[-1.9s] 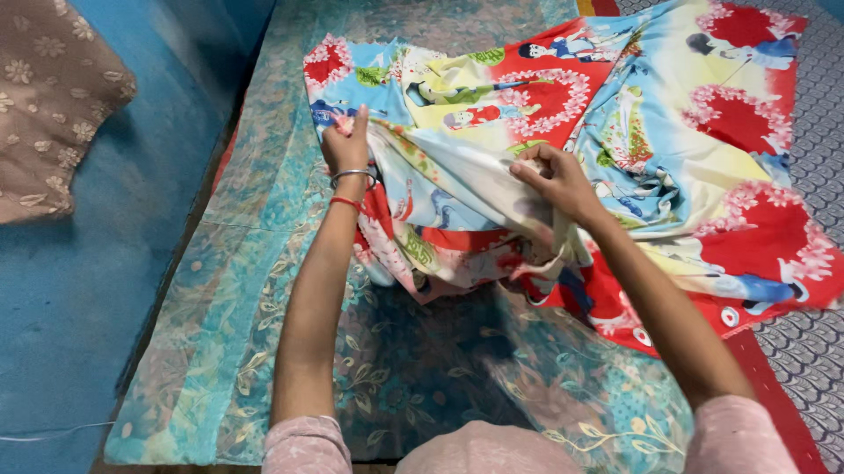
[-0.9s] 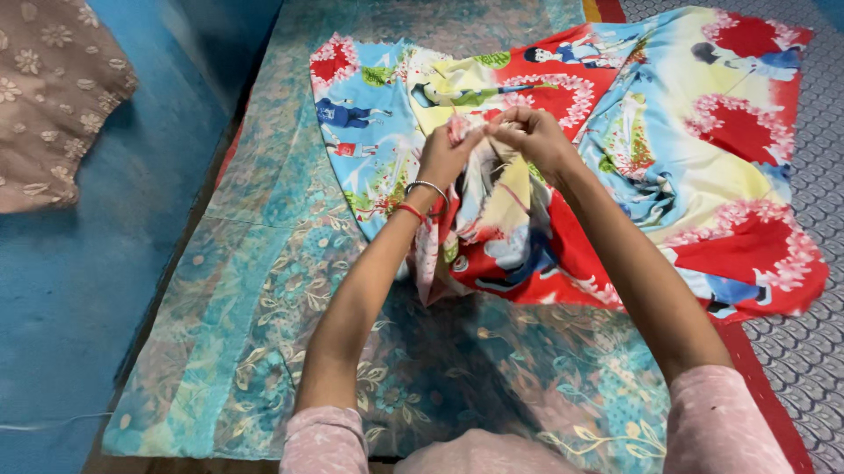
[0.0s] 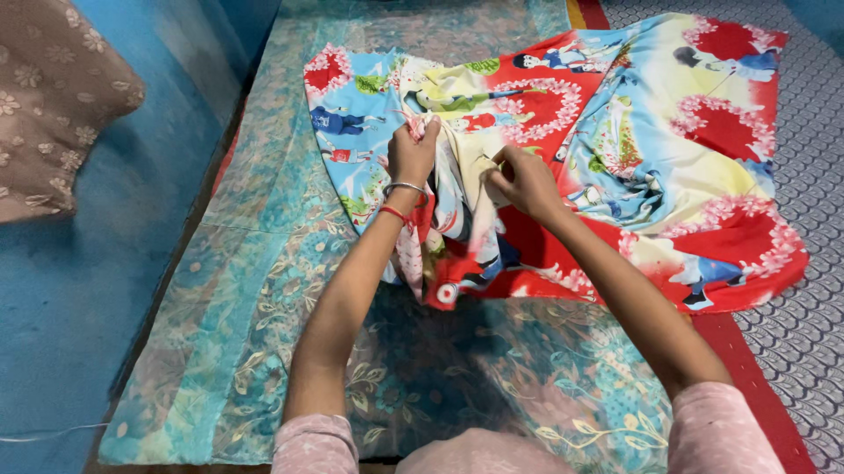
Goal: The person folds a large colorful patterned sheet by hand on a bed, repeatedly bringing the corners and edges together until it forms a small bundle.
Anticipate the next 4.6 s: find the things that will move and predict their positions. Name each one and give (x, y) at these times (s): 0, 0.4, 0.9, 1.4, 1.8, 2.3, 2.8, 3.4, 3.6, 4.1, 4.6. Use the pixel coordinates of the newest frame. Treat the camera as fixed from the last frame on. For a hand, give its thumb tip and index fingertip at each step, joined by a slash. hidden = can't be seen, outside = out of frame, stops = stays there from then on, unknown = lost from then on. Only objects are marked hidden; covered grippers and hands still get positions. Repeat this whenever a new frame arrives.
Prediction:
colorful cartoon-print sheet: (561, 165) (564, 168) (526, 197) (537, 175) (538, 175) (536, 176) (538, 192) (519, 166) (535, 157) (546, 169) (528, 187)
left hand: (436, 119)/(423, 129) (426, 113)/(414, 126) (417, 112)/(402, 124) (403, 109)/(388, 122) (365, 107)/(355, 122) (338, 138)/(334, 149) (382, 181)/(388, 191) (395, 41)/(399, 64) (487, 16)/(484, 37) (557, 52)/(558, 57) (569, 134)/(558, 140)
right hand: (491, 171)/(499, 161) (497, 154)/(506, 153) (514, 148)/(511, 165) (549, 199)/(562, 195) (596, 182)/(589, 176) (533, 233)/(534, 197) (515, 251)/(517, 238) (568, 198)/(573, 195) (593, 200)/(594, 198) (595, 215)/(591, 211) (559, 181)/(571, 165)

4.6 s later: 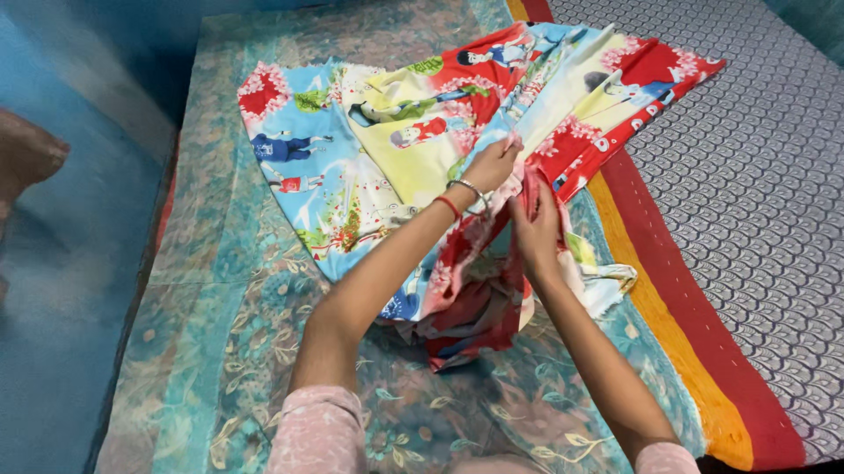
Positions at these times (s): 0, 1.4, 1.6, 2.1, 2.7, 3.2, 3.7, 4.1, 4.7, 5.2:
colorful cartoon-print sheet: (488, 204) (457, 195) (462, 195) (462, 197) (448, 200) (443, 204) (428, 216) (420, 224) stops
left hand: (522, 141)/(512, 147) (438, 155)/(440, 150) (451, 151)/(463, 163) (456, 177)/(455, 182) (382, 175)/(388, 166) (326, 197)/(337, 192) (271, 234)/(283, 227) (248, 239)/(260, 231) (238, 244)/(248, 236) (232, 252)/(244, 246)
right hand: (518, 198)/(528, 178) (478, 186)/(475, 185) (465, 179)/(458, 171) (455, 162)/(462, 155) (466, 255)/(466, 223) (476, 246)/(472, 238) (453, 260)/(451, 258) (436, 336)/(433, 307) (477, 296)/(474, 302) (489, 258)/(489, 267)

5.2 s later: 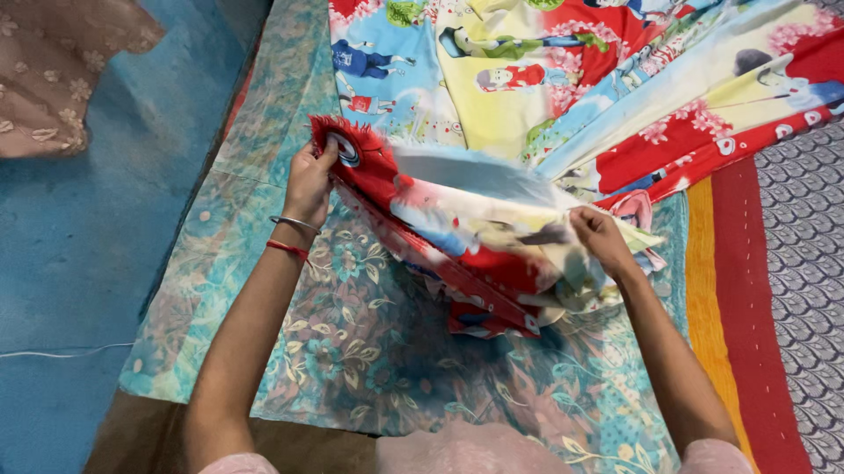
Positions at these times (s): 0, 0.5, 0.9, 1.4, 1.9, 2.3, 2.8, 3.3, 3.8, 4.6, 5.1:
colorful cartoon-print sheet: (521, 165) (533, 167) (521, 171) (513, 183) (509, 184) (518, 182) (521, 187) (512, 171) (521, 145) (531, 143) (547, 132)
left hand: (332, 137)/(343, 135) (331, 150)/(345, 148) (343, 197)/(361, 194) (324, 220)/(341, 217) (295, 216)/(313, 212) (284, 215)/(301, 211) (296, 242)/(314, 235) (256, 184)/(264, 176) (288, 78)/(295, 65) (319, 37)/(314, 16) outside
right hand: (571, 218)/(567, 227) (564, 215)/(553, 201) (534, 208)/(531, 182) (494, 245)/(492, 218) (518, 277)/(518, 269) (538, 291)/(531, 280) (523, 253)/(508, 243) (561, 199)/(559, 189) (674, 74)/(667, 60) (709, 51)/(693, 29) (628, 39)/(637, 55)

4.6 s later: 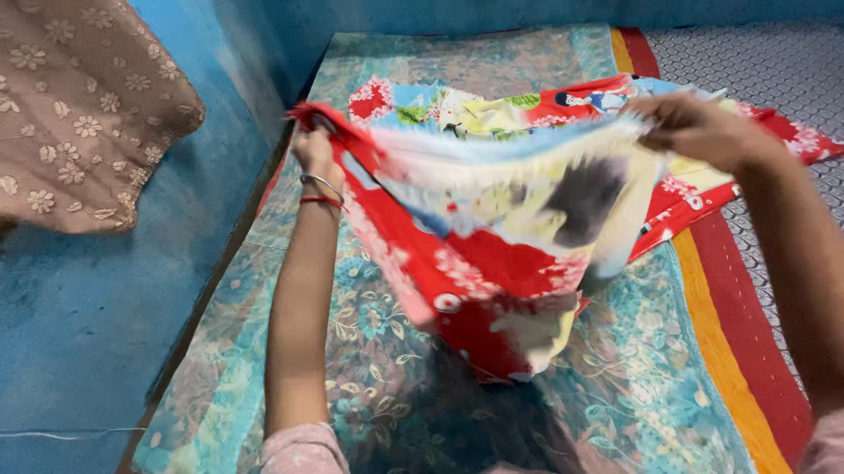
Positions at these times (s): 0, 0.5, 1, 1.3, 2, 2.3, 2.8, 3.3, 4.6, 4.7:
colorful cartoon-print sheet: (514, 211) (527, 201) (536, 202) (525, 205) (501, 191) (491, 193) (495, 215) (486, 233) (505, 230) (507, 231)
left hand: (334, 123)/(331, 108) (360, 75)/(372, 91) (500, 163)/(499, 161) (482, 158)/(476, 162) (373, 156)/(376, 147) (311, 174)/(315, 163) (305, 237)/(313, 235) (315, 360)/(325, 344) (324, 301)/(325, 303) (318, 312)/(323, 310)
right hand: (652, 139)/(637, 123) (587, 129)/(596, 141) (529, 160)/(533, 150) (517, 189)/(516, 175) (493, 224)/(498, 217) (483, 271)/(486, 253) (515, 297)/(512, 290) (499, 277)/(491, 264) (525, 311)/(523, 308) (523, 304)/(522, 300)

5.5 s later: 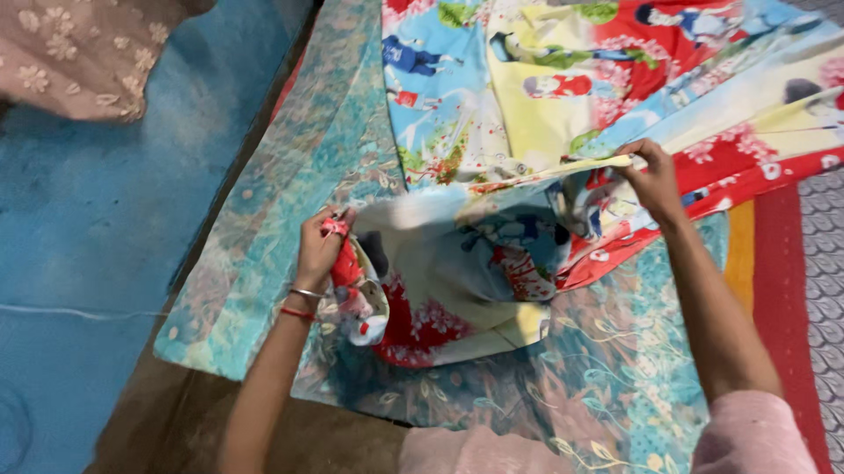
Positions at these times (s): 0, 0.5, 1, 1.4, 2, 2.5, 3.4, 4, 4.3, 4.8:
colorful cartoon-print sheet: (541, 171) (554, 168) (566, 166) (561, 164) (560, 139) (551, 161) (546, 157) (538, 154) (544, 152) (553, 152)
left hand: (350, 219)/(352, 215) (337, 143)/(343, 157) (334, 135)/(340, 151) (330, 147)/(335, 156) (524, 195)/(522, 184) (465, 195)/(456, 193) (442, 109)/(433, 120) (362, 90)/(355, 95) (364, 97)/(355, 101) (412, 104)/(394, 118)
right hand: (616, 166)/(622, 160) (629, 188)/(615, 190) (627, 195)/(618, 193) (636, 162)/(627, 173) (515, 172)/(520, 174) (519, 228)/(531, 212) (495, 300)/(486, 270) (587, 206)/(588, 177) (651, 158)/(663, 143) (706, 129)/(726, 106)

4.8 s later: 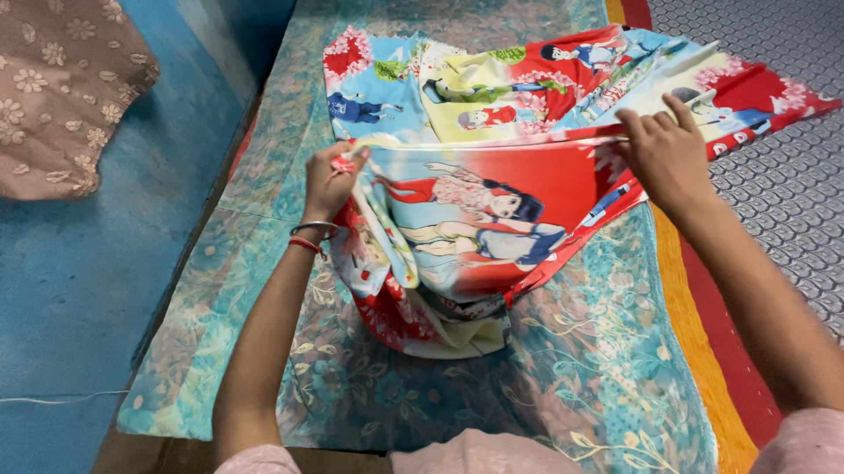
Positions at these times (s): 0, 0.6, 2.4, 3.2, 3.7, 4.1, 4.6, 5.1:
colorful cartoon-print sheet: (494, 178) (492, 178) (545, 218) (564, 232) (563, 235) (558, 255) (579, 225) (596, 222)
left hand: (368, 149)/(354, 162) (412, 161)/(402, 170) (527, 122)/(527, 90) (621, 203)/(624, 196) (627, 199)/(612, 208) (616, 229)/(605, 216) (573, 213)/(587, 193) (580, 224)/(592, 218)
right hand: (615, 147)/(625, 128) (611, 126)/(616, 111) (808, 184)/outside (667, 200)/(655, 207) (657, 216)/(655, 203) (676, 214)/(673, 206) (765, 190)/(762, 182) (825, 193)/(829, 189)

